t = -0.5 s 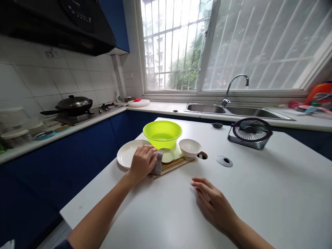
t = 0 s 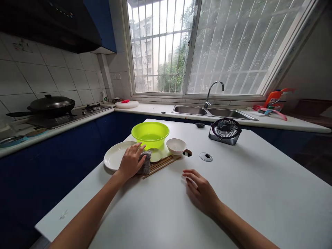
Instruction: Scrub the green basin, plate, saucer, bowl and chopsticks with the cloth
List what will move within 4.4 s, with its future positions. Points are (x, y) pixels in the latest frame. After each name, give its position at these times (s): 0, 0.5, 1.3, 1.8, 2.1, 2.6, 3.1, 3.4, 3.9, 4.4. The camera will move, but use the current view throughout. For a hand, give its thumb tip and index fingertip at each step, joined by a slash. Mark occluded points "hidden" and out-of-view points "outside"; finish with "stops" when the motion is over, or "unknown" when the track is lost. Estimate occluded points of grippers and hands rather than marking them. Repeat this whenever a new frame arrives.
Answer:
green plastic basin: (150, 134) (150, 134) (150, 134) (150, 133) (150, 132) (155, 126) (179, 130) (199, 140) (226, 157) (224, 165)
bunch of wooden chopsticks: (160, 165) (160, 165) (160, 165) (160, 165) (160, 165) (160, 165) (160, 165) (160, 165) (157, 167) (153, 170)
left hand: (144, 154)/(146, 147) (149, 145)/(151, 137) (145, 144)/(146, 140) (141, 141)/(144, 141) (142, 140)/(145, 140) (147, 134)/(147, 134) (162, 143)/(164, 132) (178, 158)/(184, 144) (181, 164)/(182, 149) (171, 160)/(179, 152)
right hand: (189, 180)/(182, 178) (169, 155)/(165, 149) (158, 143)/(153, 141) (157, 141)/(154, 142) (158, 140)/(154, 140) (167, 135)/(162, 136) (200, 144)/(194, 142) (230, 160)/(221, 156) (264, 184)/(257, 177) (266, 193)/(255, 188)

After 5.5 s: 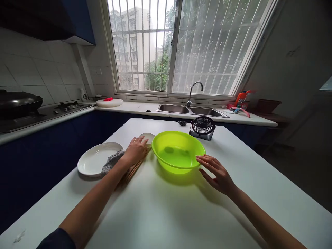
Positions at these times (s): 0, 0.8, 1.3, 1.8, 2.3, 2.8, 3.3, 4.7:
gray dishcloth: (112, 163) (115, 166) (115, 162) (115, 164) (122, 154) (156, 164) (178, 151) (168, 142)
left hand: (145, 147)/(148, 139) (116, 157)/(122, 153) (112, 154)/(111, 154) (117, 156)/(112, 158) (125, 143)/(123, 147) (157, 146)/(159, 149) (167, 152)/(169, 150) (166, 141)/(163, 136)
right hand: (201, 168)/(196, 160) (148, 162)/(142, 161) (137, 164)/(133, 165) (139, 166)/(134, 167) (141, 157)/(138, 151) (163, 155)/(162, 148) (183, 145)/(181, 139) (175, 156)/(167, 148)

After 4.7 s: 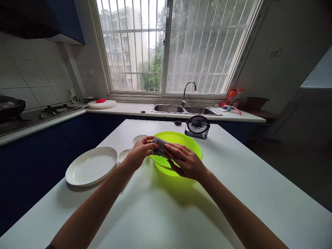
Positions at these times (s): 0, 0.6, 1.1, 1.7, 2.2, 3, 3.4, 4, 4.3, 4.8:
green plastic basin: (176, 151) (176, 151) (176, 151) (176, 151) (174, 153) (174, 154) (175, 152) (171, 153) (166, 155) (168, 156)
gray dishcloth: (161, 147) (162, 148) (164, 149) (182, 138) (179, 147) (181, 155) (177, 156) (177, 156) (171, 157) (183, 162)
left hand: (160, 145)/(157, 139) (159, 145)/(156, 140) (161, 147)/(159, 140) (154, 152)/(150, 143) (153, 152)/(155, 143) (170, 180)/(163, 175) (165, 174)/(158, 170) (168, 183)/(156, 176) (169, 187)/(156, 178) (173, 191)/(160, 185)
right hand: (170, 160)/(162, 152) (166, 161)/(164, 147) (171, 158)/(162, 151) (187, 143)/(182, 133) (183, 151)/(178, 142) (187, 159)/(181, 150) (182, 160)/(176, 151) (183, 161)/(178, 150) (181, 162)/(171, 154) (189, 163)/(186, 154)

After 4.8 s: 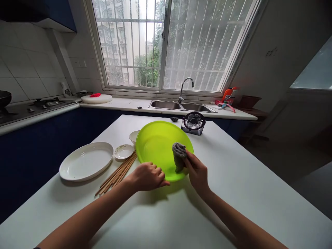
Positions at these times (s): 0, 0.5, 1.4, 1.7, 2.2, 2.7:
green plastic basin: (164, 151) (165, 151) (169, 151) (171, 151) (176, 149) (177, 149)
gray dishcloth: (179, 156) (176, 161) (176, 168) (180, 165) stops
left hand: (169, 184)/(156, 179) (169, 186)/(157, 179) (171, 186)/(158, 179) (167, 185)/(155, 176) (167, 178)/(164, 170) (166, 177)/(161, 173)
right hand: (185, 157)/(182, 149) (176, 161)/(170, 159) (172, 185)/(167, 169) (176, 188)/(171, 168) (169, 183)/(168, 167) (171, 183)/(167, 167)

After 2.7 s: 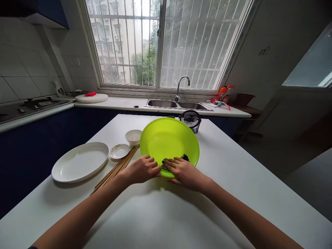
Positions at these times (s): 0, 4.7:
left hand: (161, 175)/(156, 171) (155, 164)/(147, 169)

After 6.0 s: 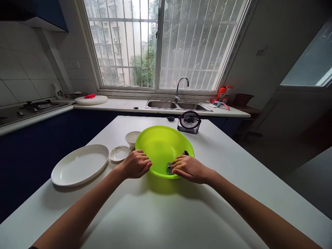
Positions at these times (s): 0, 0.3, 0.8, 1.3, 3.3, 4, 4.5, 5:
gray dishcloth: (175, 164) (175, 165) (177, 164) (177, 165) (178, 165) (164, 145) (166, 152) (153, 156)
left hand: (151, 163)/(144, 169) (164, 173)/(155, 175) (155, 169)/(147, 173) (164, 174)/(156, 174) (151, 167)/(146, 171) (150, 174)/(145, 173) stops
right hand: (173, 171)/(172, 177) (172, 173)/(171, 178) (175, 172)/(175, 177) (173, 169)/(174, 176) (182, 168)/(173, 168) (166, 146)/(163, 146) (168, 151)/(165, 152) (160, 154)/(153, 156)

